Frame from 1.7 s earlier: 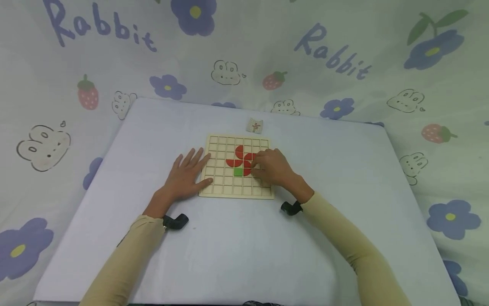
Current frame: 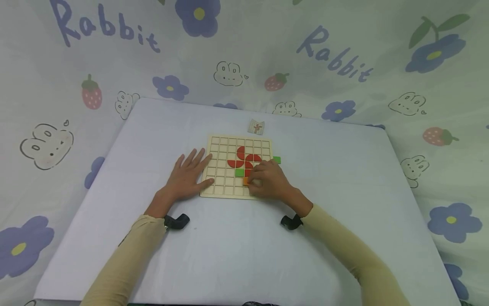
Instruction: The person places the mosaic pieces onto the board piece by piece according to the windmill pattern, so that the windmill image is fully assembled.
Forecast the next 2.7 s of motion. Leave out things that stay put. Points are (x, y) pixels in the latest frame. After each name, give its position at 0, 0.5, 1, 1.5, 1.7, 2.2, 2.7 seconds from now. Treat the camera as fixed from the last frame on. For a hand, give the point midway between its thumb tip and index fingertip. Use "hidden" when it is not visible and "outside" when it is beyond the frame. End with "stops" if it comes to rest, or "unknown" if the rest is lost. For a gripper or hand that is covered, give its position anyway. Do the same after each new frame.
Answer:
green square tile: (277, 160) (277, 160) (277, 160) (277, 160) (277, 160) (280, 178) (281, 182)
right hand: (245, 185) (238, 185) (235, 185) (265, 166) (272, 164) (279, 164) (280, 186)

